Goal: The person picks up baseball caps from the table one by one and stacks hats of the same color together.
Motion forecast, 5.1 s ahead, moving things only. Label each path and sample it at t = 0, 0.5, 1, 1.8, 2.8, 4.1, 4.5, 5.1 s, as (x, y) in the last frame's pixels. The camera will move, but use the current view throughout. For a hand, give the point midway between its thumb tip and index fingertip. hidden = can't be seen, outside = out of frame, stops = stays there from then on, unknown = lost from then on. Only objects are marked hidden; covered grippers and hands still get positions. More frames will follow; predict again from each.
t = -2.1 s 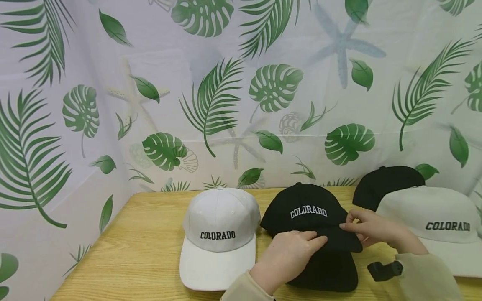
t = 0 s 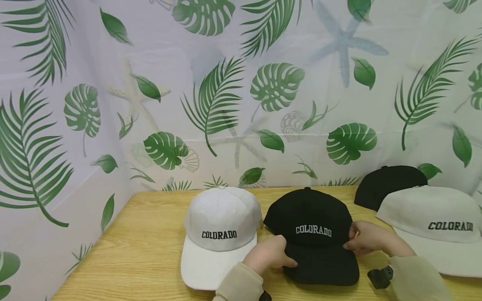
white Colorado baseball cap: (437, 228) (437, 228) (437, 228) (437, 228) (437, 228) (437, 228) (431, 217) (424, 204)
right hand: (347, 236) (348, 236) (339, 218) (338, 222) (368, 225) unknown

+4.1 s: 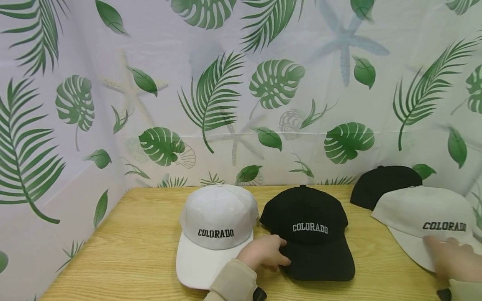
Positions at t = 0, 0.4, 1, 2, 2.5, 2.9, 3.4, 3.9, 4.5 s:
white Colorado baseball cap: (432, 226) (426, 216) (419, 204) (330, 165) (261, 176) (231, 186) (218, 201) (218, 217) (217, 230)
left hand: (292, 245) (292, 245) (292, 244) (288, 219) (247, 200) (224, 200) (201, 212) (198, 221) (196, 236)

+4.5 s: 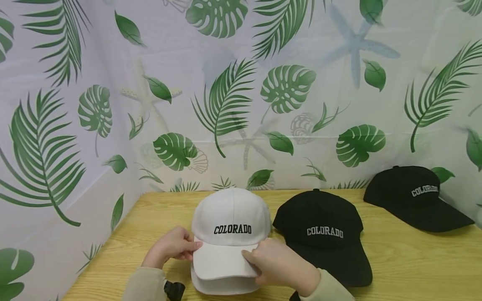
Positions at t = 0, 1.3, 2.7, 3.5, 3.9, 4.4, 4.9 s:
white Colorado baseball cap: (230, 233) (227, 235) (227, 237) (224, 223) stops
left hand: (210, 239) (208, 241) (216, 241) (210, 228) (210, 228) (211, 234) (206, 230)

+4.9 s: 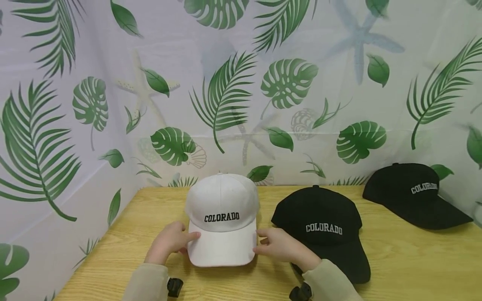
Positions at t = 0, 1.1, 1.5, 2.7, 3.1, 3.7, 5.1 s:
black Colorado baseball cap: (413, 196) (413, 196) (413, 196) (413, 196) (413, 195) hidden (365, 171)
left hand: (204, 226) (261, 221) (290, 229) (307, 243) (305, 241) (302, 239) (298, 232)
right hand: (260, 234) (341, 203) (363, 202) (417, 204) (434, 214) unknown

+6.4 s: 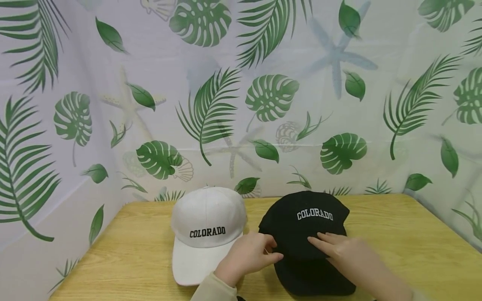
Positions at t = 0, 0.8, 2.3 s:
black Colorado baseball cap: (307, 223) (305, 243) (303, 236)
left hand: (283, 245) (287, 255) (285, 253)
right hand: (313, 238) (319, 268) (334, 251)

